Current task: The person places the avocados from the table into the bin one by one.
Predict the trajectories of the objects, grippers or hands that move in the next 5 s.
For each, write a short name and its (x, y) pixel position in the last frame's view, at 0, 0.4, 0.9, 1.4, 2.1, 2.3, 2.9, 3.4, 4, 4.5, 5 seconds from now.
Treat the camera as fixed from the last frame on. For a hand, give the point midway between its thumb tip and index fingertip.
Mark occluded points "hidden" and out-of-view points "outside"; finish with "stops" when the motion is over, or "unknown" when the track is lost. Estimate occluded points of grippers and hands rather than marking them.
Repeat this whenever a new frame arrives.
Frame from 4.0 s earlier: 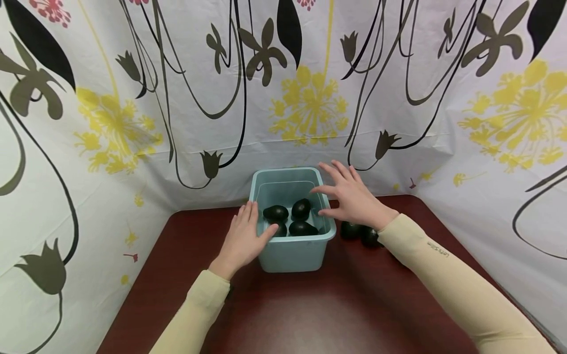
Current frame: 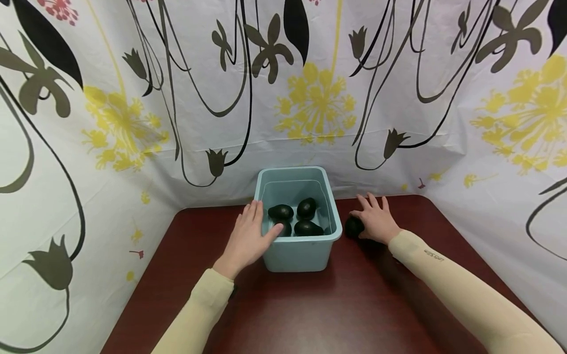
dark green avocado: (355, 227) (356, 225) (357, 223) (357, 221) (360, 212) (360, 208) (357, 196) (352, 188) (336, 182) (320, 179) (311, 185)
right hand: (360, 225) (362, 224) (362, 223) (360, 221) (363, 211) (363, 208) (361, 196) (355, 189) (339, 183) (324, 180) (314, 185)

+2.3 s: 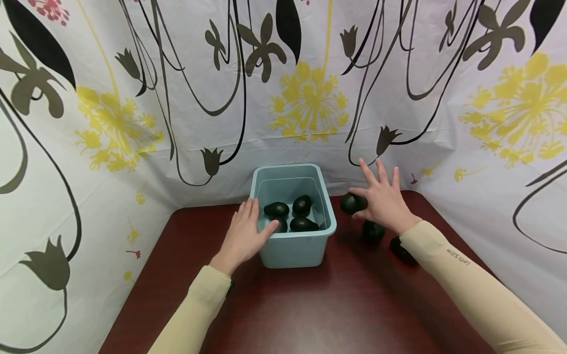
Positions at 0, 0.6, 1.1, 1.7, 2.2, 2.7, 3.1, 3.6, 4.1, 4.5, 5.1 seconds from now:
dark green avocado: (353, 204) (350, 192) (345, 184) (329, 179) (314, 176) (305, 182) (304, 188) (299, 204) stops
right hand: (357, 204) (354, 192) (348, 185) (333, 180) (318, 177) (309, 182) (309, 184) (312, 185) (319, 182) (329, 181) (348, 190)

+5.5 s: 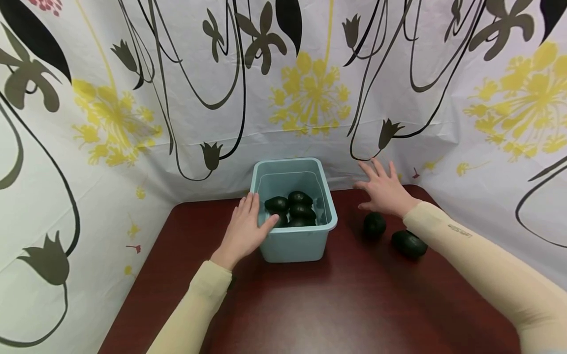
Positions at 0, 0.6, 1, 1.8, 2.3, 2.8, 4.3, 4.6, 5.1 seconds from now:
dark green avocado: (375, 225) (375, 225) (374, 224) (367, 226) (366, 226) (366, 225) (364, 226) (363, 221) (361, 205)
right hand: (362, 198) (380, 220) (380, 223) (372, 226) (372, 226) (371, 226) (372, 226) (371, 222) (368, 207)

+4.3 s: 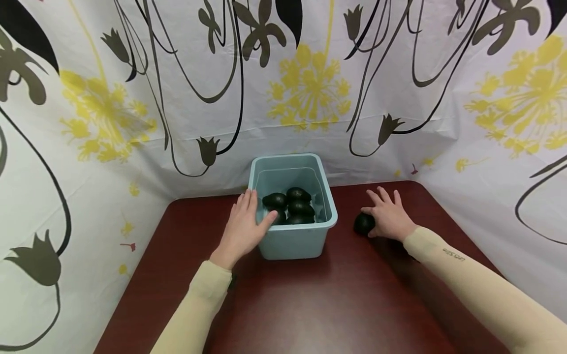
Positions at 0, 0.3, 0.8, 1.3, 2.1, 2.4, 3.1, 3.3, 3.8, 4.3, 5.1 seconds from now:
dark green avocado: (365, 223) (364, 219) (363, 202) (362, 188) (344, 172) (336, 167) (314, 155) (307, 151) (288, 145) (277, 151) (278, 157)
right hand: (371, 223) (370, 219) (368, 204) (367, 189) (349, 173) (340, 169) (318, 155) (311, 151) (294, 146) (282, 152) (283, 157)

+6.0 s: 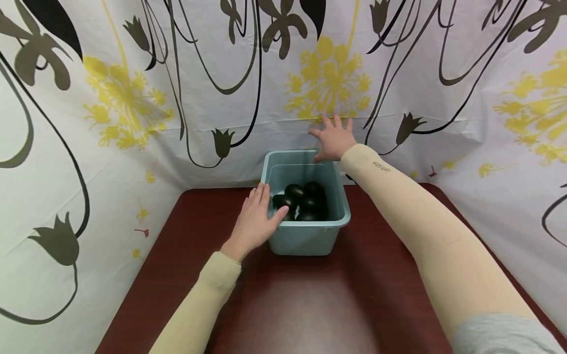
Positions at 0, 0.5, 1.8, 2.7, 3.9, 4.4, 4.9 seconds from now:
right hand: (316, 146) (325, 149) (364, 179) (412, 206) (428, 232) (429, 238) (428, 243)

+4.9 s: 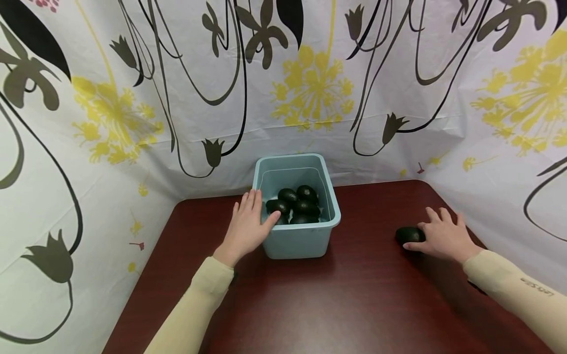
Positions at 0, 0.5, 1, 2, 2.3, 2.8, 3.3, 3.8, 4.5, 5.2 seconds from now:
dark green avocado: (411, 238) (412, 239) (412, 239) (410, 232) (406, 227) (401, 215) (387, 199) (365, 184) (333, 175) (308, 183)
right hand: (417, 238) (419, 240) (419, 241) (415, 234) (413, 229) (407, 218) (393, 201) (372, 185) (340, 175) (315, 184)

